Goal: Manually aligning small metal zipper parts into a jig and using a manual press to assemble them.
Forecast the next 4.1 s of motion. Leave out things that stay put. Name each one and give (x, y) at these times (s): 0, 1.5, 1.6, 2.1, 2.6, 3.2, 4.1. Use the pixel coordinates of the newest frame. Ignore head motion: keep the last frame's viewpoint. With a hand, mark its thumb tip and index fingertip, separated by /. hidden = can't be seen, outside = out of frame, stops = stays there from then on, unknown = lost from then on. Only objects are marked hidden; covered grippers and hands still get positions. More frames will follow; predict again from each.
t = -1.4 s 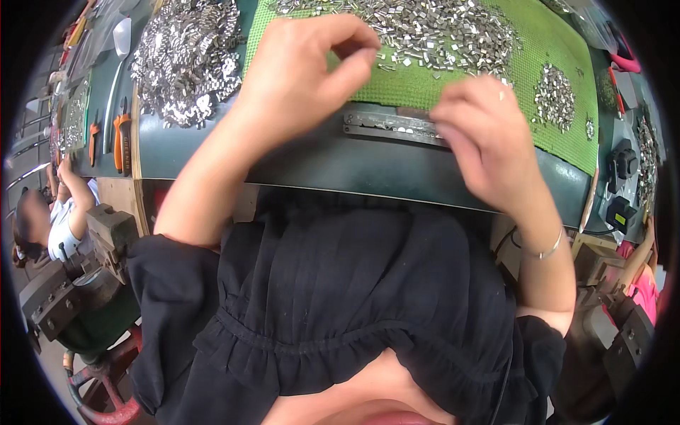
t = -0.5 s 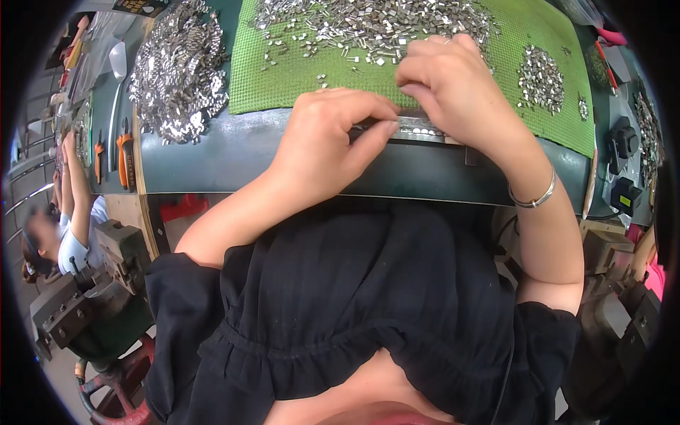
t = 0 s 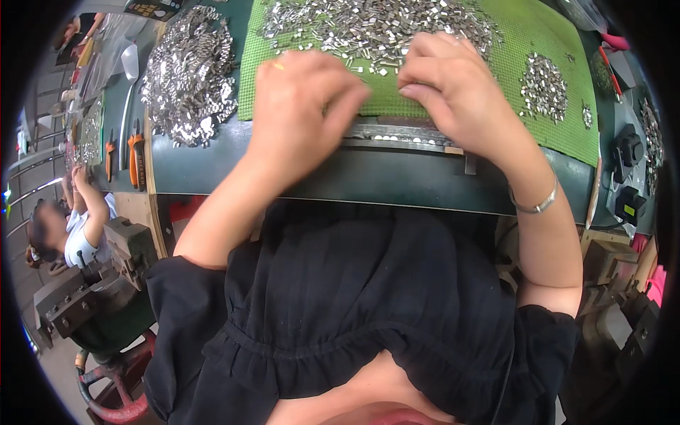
long hinged metal jig: (404, 137) (404, 137) (404, 137) (402, 139) (524, 200) (607, 284) (609, 287)
left hand: (360, 95)/(355, 90) (391, 139)/(393, 135) (391, 140)/(396, 135) (344, 158)/(348, 117) (486, 171)/(503, 146) (597, 290)/(626, 260) (592, 285)/(612, 270)
right hand: (404, 88)/(410, 87) (420, 173)/(425, 127) (420, 171)/(423, 126) (464, 187)/(472, 130) (522, 266)/(551, 233) (574, 297)/(583, 309) unknown

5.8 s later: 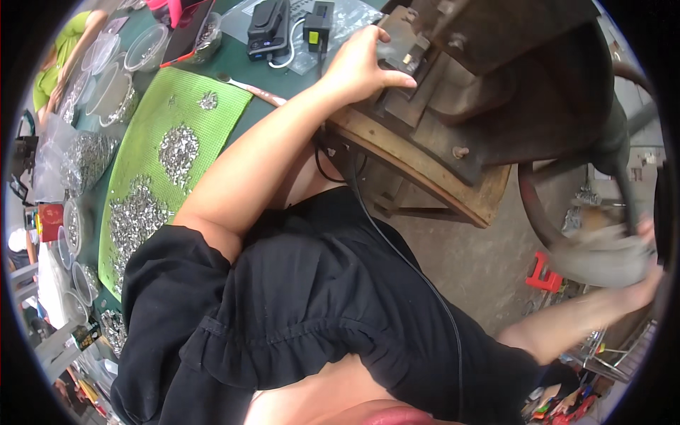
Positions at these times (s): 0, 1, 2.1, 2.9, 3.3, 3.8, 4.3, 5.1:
long hinged metal jig: (413, 60) (416, 60) (204, 241) (209, 232) (195, 258) (216, 238) (212, 241) (205, 258)
assembled metal link strip: hidden hidden hidden hidden (186, 258) (186, 258) (131, 328) hidden
left hand: (413, 85)/(386, 39) (407, 84)/(377, 39) (202, 290)/(138, 306) (203, 239)/(192, 221) (171, 353)/(154, 360) (194, 276)/(180, 276) (126, 334)/(122, 341) (149, 306)/(147, 302)
right hand: (622, 258)/(632, 235) (636, 231)/(643, 202) (204, 237)/(183, 231) (217, 227)/(199, 213) (216, 229)/(196, 218) (217, 230)/(193, 221) (208, 239)/(186, 223) (165, 268)/(165, 272)

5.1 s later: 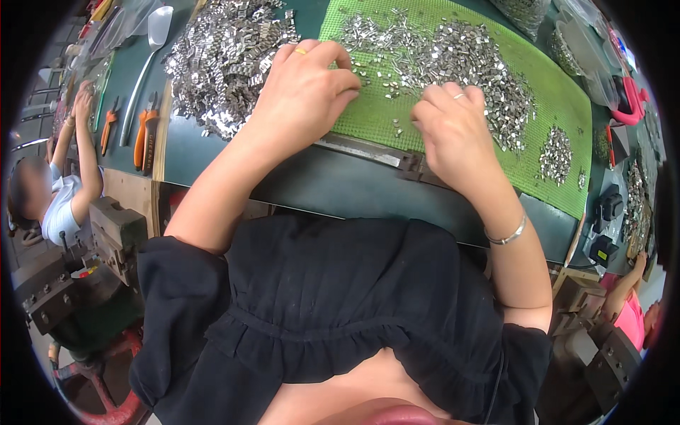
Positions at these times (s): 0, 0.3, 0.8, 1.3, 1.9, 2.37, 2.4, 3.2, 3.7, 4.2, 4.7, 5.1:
left hand: (347, 90)/(351, 86) (350, 93)/(353, 87) (353, 103)/(356, 95) (409, 144)/(411, 136) (428, 170)/(439, 164) (377, 121)/(394, 102) (370, 115)/(385, 100) (372, 113)/(372, 113) (377, 119)/(380, 114) (438, 171)/(444, 166) (428, 178)/(442, 169) (370, 119)/(375, 112)
right hand: (427, 124)/(423, 125) (438, 136)/(431, 133) (430, 134)/(431, 137) (452, 131)/(450, 130) (460, 178)/(461, 172) (455, 158)/(454, 151) (449, 154)/(446, 148) (420, 125)/(417, 126) (438, 134)/(438, 142) (477, 169)/(480, 168) (459, 180)/(463, 178) (489, 148)/(493, 151)

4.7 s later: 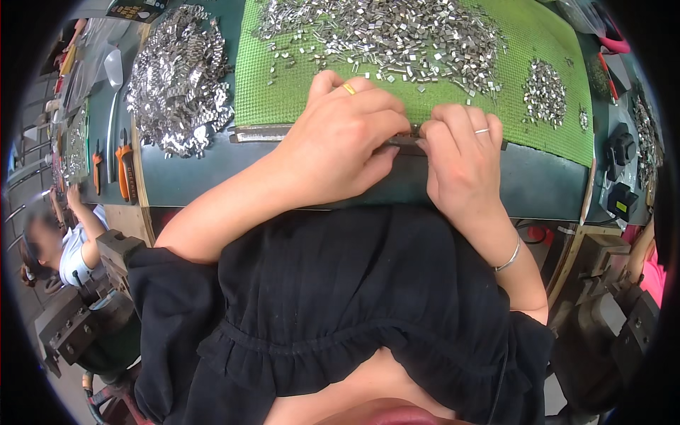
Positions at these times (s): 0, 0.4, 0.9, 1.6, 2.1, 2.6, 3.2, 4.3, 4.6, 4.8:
left hand: (386, 147)/(398, 133) (310, 98)/(312, 90) (328, 96)/(329, 93) (392, 140)/(414, 125) (329, 106)/(334, 97) (310, 71)/(311, 63) (302, 77)/(313, 71) (301, 80)/(310, 73) (304, 84)/(314, 77) (300, 80)/(304, 73)
right hand: (427, 142)/(429, 139) (458, 98)/(462, 101) (463, 101)/(463, 101) (437, 141)/(437, 136) (422, 128)/(422, 115) (377, 95)/(370, 88) (355, 88)/(354, 88) (457, 129)/(459, 126) (455, 132)/(458, 129) (454, 138)/(460, 134)

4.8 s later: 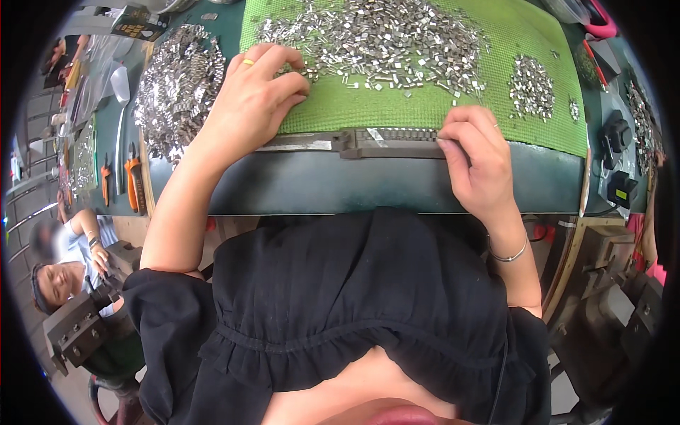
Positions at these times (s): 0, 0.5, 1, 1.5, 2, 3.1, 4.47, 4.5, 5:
left hand: (295, 95)/(298, 88) (405, 139)/(410, 134) (403, 145)/(415, 134) (493, 116)/(497, 114) (496, 114)/(496, 111) (436, 115)/(451, 109) (489, 76)/(490, 76) (490, 74)/(491, 75) (440, 127)/(440, 123)
right hand: (443, 140)/(447, 136) (437, 143)/(442, 138) (510, 145)/(512, 138) (510, 130)/(513, 128) (514, 134)/(513, 125) (454, 142)/(461, 135) (552, 130)/(553, 134) (551, 130)/(553, 134) (558, 133)/(559, 133)

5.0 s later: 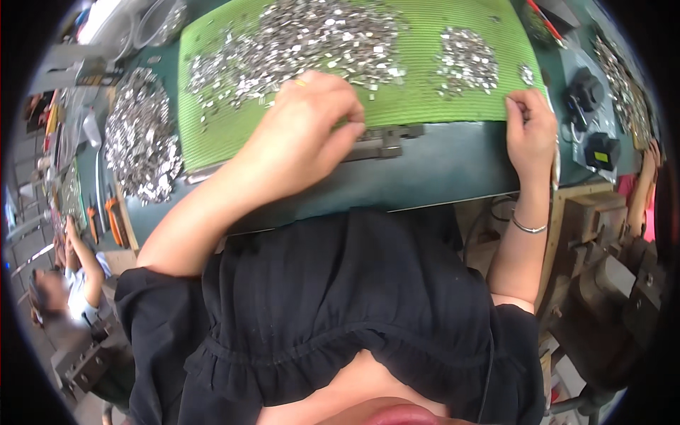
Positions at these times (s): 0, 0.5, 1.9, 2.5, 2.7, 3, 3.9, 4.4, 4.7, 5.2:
left hand: (355, 125)/(354, 120) (347, 147)/(353, 138) (317, 103)/(316, 94) (305, 148)/(309, 132) (286, 110)/(287, 99) (293, 99)/(290, 98) (312, 98)/(311, 89) (303, 105)/(297, 100) (304, 100)/(299, 101) (304, 100)/(301, 107)
right hand: (509, 99)/(509, 100) (391, 141)/(388, 138) (348, 126)/(354, 128) (353, 118)/(342, 111) (348, 107)/(341, 110) (349, 126)/(342, 123) (336, 98)/(342, 96) (342, 134)/(344, 134) (351, 136)/(338, 120) (314, 104)/(314, 98)

